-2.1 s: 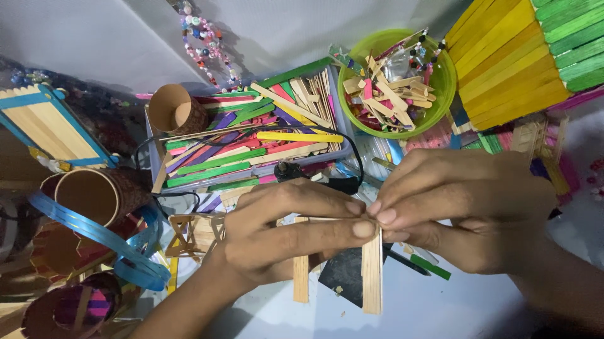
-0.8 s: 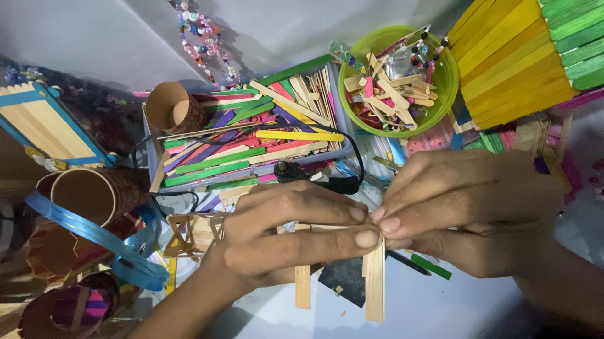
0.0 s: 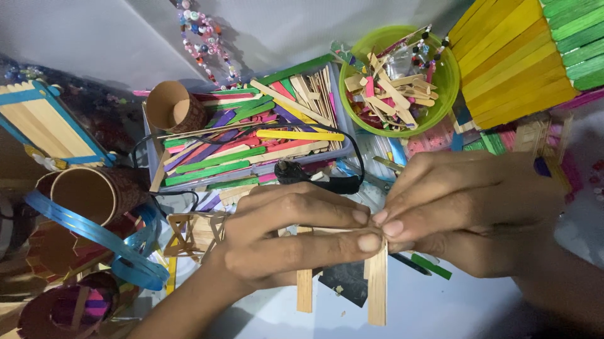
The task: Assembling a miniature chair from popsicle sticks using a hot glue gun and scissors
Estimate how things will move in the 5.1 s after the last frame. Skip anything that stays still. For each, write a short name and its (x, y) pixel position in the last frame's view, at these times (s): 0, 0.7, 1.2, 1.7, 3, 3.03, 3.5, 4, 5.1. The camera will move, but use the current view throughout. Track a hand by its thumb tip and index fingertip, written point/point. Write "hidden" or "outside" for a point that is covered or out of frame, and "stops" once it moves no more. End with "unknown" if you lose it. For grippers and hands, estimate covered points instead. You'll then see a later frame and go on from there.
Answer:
miniature popsicle stick chair: (343, 258) (342, 253) (340, 238) (347, 202) (298, 184) (285, 183) (269, 181) (283, 157) (322, 180)
black hot glue gun: (310, 178) (310, 178) (310, 178) hidden hidden hidden (314, 190) (512, 142) (426, 178)
left hand: (351, 252)/(371, 238) (354, 251)/(367, 234) (357, 230)/(353, 201) (355, 196)/(350, 151) (274, 251)/(270, 103) (261, 251)/(255, 98) (235, 257)/(244, 95) (228, 180)/(277, 113) (308, 210)/(310, 128)
right hand: (387, 248)/(389, 230) (387, 243)/(387, 228) (379, 216)/(387, 200) (370, 188)/(374, 169) (362, 181)/(357, 156) (349, 187)/(337, 164) (329, 191)/(321, 181) (451, 121)/(447, 116) (405, 188)/(408, 161)

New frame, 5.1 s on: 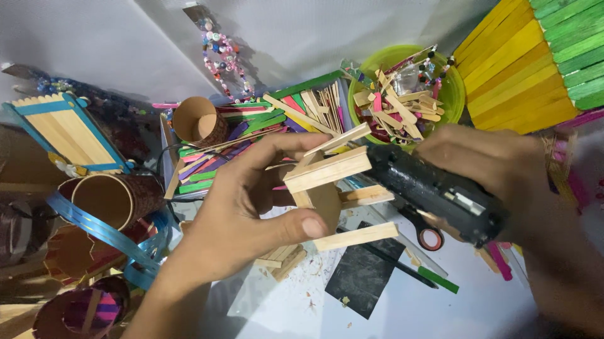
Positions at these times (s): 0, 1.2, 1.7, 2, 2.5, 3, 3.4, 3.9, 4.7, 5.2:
black hot glue gun: (434, 193) (437, 188) (437, 188) (443, 186) (437, 193) (444, 190) (436, 194) (442, 189) (448, 184) (468, 183)
left hand: (323, 221)/(324, 143) (332, 230)/(326, 159) (330, 225)/(325, 157) (327, 224)/(324, 157) (330, 229)/(327, 158) (330, 226)/(325, 159) (333, 226)/(331, 157) (331, 226)/(328, 159) (327, 228)/(327, 159) (329, 231)/(332, 158)
right hand: (413, 201)/(416, 176) (412, 196)/(424, 174) (415, 192)/(426, 173) (432, 191)/(440, 192) (422, 201)/(422, 174) (436, 182)/(445, 193) (417, 190)/(424, 173) (434, 174)/(441, 182) (457, 203)/(452, 194) (468, 215)/(495, 216)

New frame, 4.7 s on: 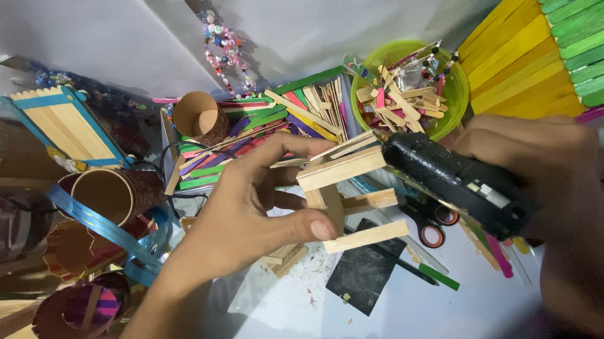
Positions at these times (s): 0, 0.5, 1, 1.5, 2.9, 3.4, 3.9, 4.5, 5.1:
miniature popsicle stick chair: (344, 192) (342, 200) (340, 203) (310, 201) (332, 213) (373, 219) (395, 226) (380, 210) (375, 208)
black hot glue gun: (455, 181) (475, 180) (487, 177) (400, 152) hidden (322, 198) stops
left hand: (331, 225)/(331, 155) (333, 228)/(336, 154) (330, 225)/(337, 154) (301, 250)/(278, 133) (311, 227)/(307, 183) (349, 228)/(379, 214) (363, 264)/(386, 208) (370, 245)/(367, 221) (369, 238)/(368, 223)
right hand: (463, 200)/(457, 191) (473, 213)/(500, 214) (468, 177)/(492, 201) (413, 196)/(398, 132) (345, 214)/(329, 171) (412, 231)/(414, 184) (417, 182)/(415, 168) (420, 264)/(428, 215) (391, 236)/(396, 219)

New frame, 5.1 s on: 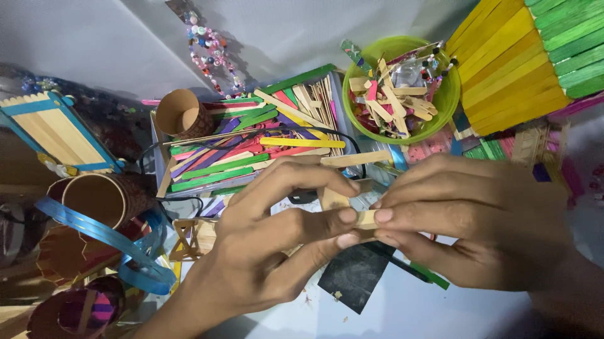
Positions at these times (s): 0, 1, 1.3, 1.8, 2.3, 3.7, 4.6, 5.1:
miniature popsicle stick chair: (359, 205) (360, 207) (356, 204) (358, 212) (359, 218) (359, 219) (359, 225) (358, 226)
left hand: (352, 235)/(350, 220) (347, 233)/(340, 226) (341, 234)/(333, 226) (348, 225)/(356, 215) (348, 228)/(353, 214) (348, 229)/(350, 212) (349, 227)/(351, 210) (344, 225)/(351, 209)
right hand: (377, 233)/(380, 216) (382, 236)/(380, 207) (393, 234)/(394, 208) (386, 233)/(395, 208) (386, 237)/(389, 210) (390, 242)/(397, 212) (396, 244)/(401, 213) (400, 237)/(401, 209)

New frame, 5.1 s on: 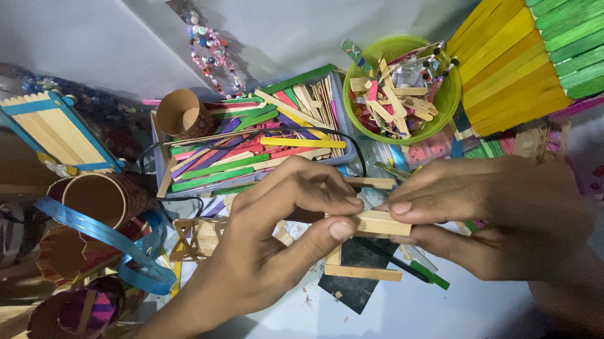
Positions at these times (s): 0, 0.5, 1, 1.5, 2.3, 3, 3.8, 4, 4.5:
right hand: (401, 237)/(403, 209) (404, 231)/(401, 218) (414, 232)/(401, 217) (410, 231)/(400, 219) (409, 242)/(407, 212) (403, 244)/(402, 216) (404, 239)/(405, 211) (410, 241)/(396, 210) (395, 233)/(405, 215)

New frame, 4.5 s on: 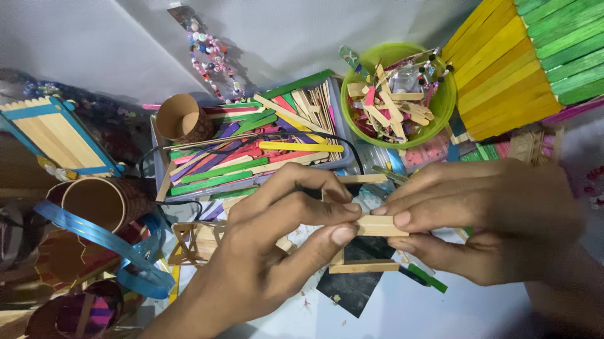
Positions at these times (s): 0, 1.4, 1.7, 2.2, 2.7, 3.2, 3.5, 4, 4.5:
miniature popsicle stick chair: (361, 225) (364, 217) (363, 217) (374, 226) (343, 219) (354, 181) (363, 186) (373, 195) (371, 190)
left hand: (347, 231)/(352, 214) (361, 244)/(369, 224) (359, 242)/(366, 223) (361, 251)/(349, 213) (342, 226)/(362, 197) (346, 228)/(328, 158) (341, 225)/(325, 166) (355, 236)/(338, 165) (342, 222)/(362, 202)
right hand: (391, 235)/(400, 218) (371, 242)/(374, 229) (375, 241)/(377, 226) (390, 242)/(391, 217) (373, 245)/(380, 223) (398, 205)/(414, 160) (408, 253)/(418, 159) (370, 240)/(389, 172) (404, 216)/(399, 191)

